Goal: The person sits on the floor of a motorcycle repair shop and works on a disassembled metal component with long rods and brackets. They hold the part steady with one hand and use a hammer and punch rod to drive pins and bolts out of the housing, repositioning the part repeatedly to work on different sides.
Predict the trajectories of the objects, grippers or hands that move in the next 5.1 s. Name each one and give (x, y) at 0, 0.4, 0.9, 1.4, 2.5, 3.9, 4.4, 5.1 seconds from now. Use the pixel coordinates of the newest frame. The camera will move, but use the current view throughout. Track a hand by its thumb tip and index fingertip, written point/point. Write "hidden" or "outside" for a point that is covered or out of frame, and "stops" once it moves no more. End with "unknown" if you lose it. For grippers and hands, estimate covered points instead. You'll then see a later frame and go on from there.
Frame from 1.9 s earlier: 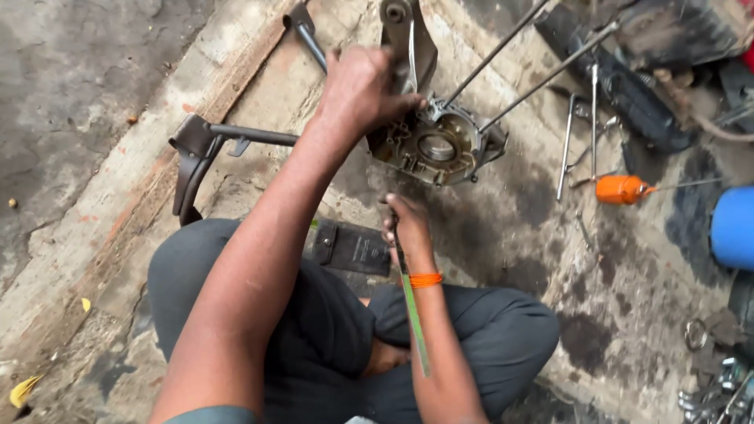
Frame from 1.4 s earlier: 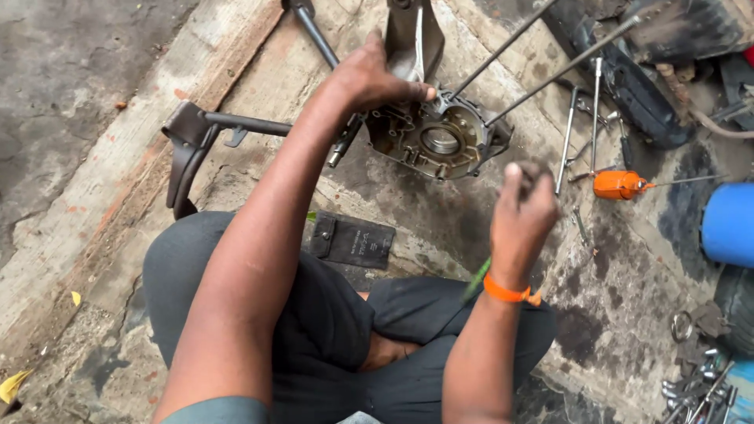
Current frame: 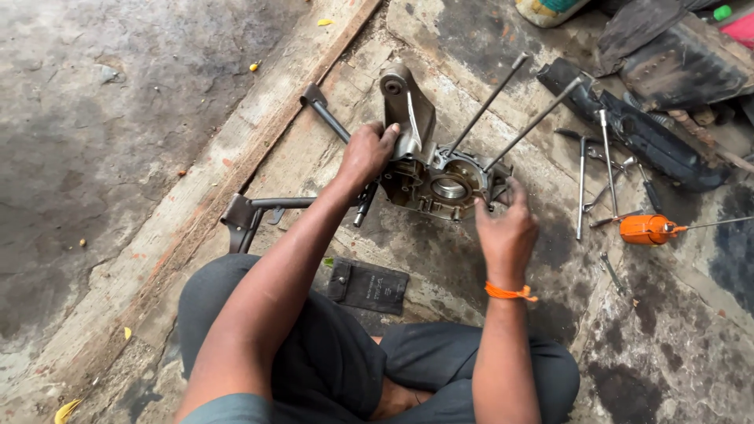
metal engine crankcase with long studs and attached stand: (434, 177) (427, 186) (439, 179) (430, 188) (436, 190) (423, 131) (424, 133) (432, 152)
green hacksaw blade: hidden hidden hidden (343, 244) (304, 253) (414, 232) (422, 189) (460, 230)
left hand: (397, 125)/(393, 135) (385, 98)/(372, 140) (428, 188)/(416, 186) (375, 165)/(379, 162) (343, 203)/(328, 217) (419, 221)/(415, 234) (422, 183)/(431, 206) (374, 161)/(394, 134)
right hand: (482, 200)/(514, 180) (480, 212)/(474, 193) (411, 223)/(423, 197) (465, 207)/(474, 195) (474, 217)/(495, 206) (468, 95)/(467, 93) (430, 224)/(442, 195) (442, 228)/(446, 218)

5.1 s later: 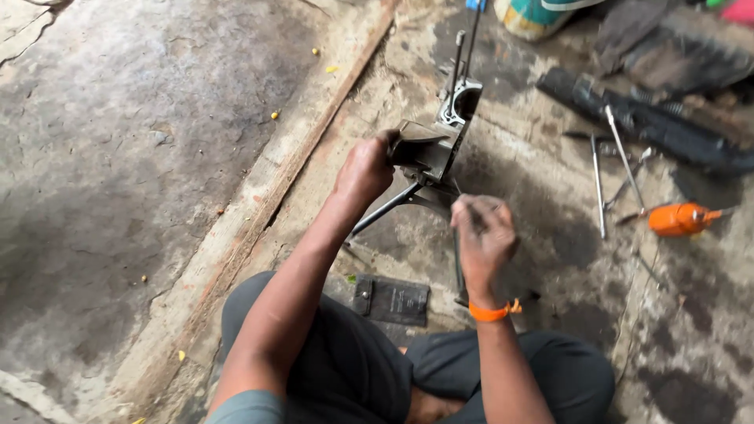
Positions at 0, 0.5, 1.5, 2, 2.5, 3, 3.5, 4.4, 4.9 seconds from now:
metal engine crankcase with long studs and attached stand: (442, 144) (451, 167) (449, 174) (445, 177) (444, 171) (446, 171) (442, 170) (445, 168) (447, 166)
green hacksaw blade: (469, 212) (450, 293) (459, 286) (470, 284) (481, 266) (477, 280) (452, 288) (445, 298) (454, 286)
left hand: (385, 159)/(400, 132) (416, 171)/(407, 159) (407, 165)/(405, 173) (402, 164)/(398, 180) (398, 160)/(399, 175) (402, 157)/(401, 159) stops
right hand: (450, 212)/(454, 202) (433, 221)/(433, 207) (433, 222)/(434, 208) (436, 219)/(438, 209) (436, 211)/(431, 202) (432, 217)/(424, 204) (424, 216)/(423, 199) (418, 215)/(417, 199) (424, 207)/(426, 189)

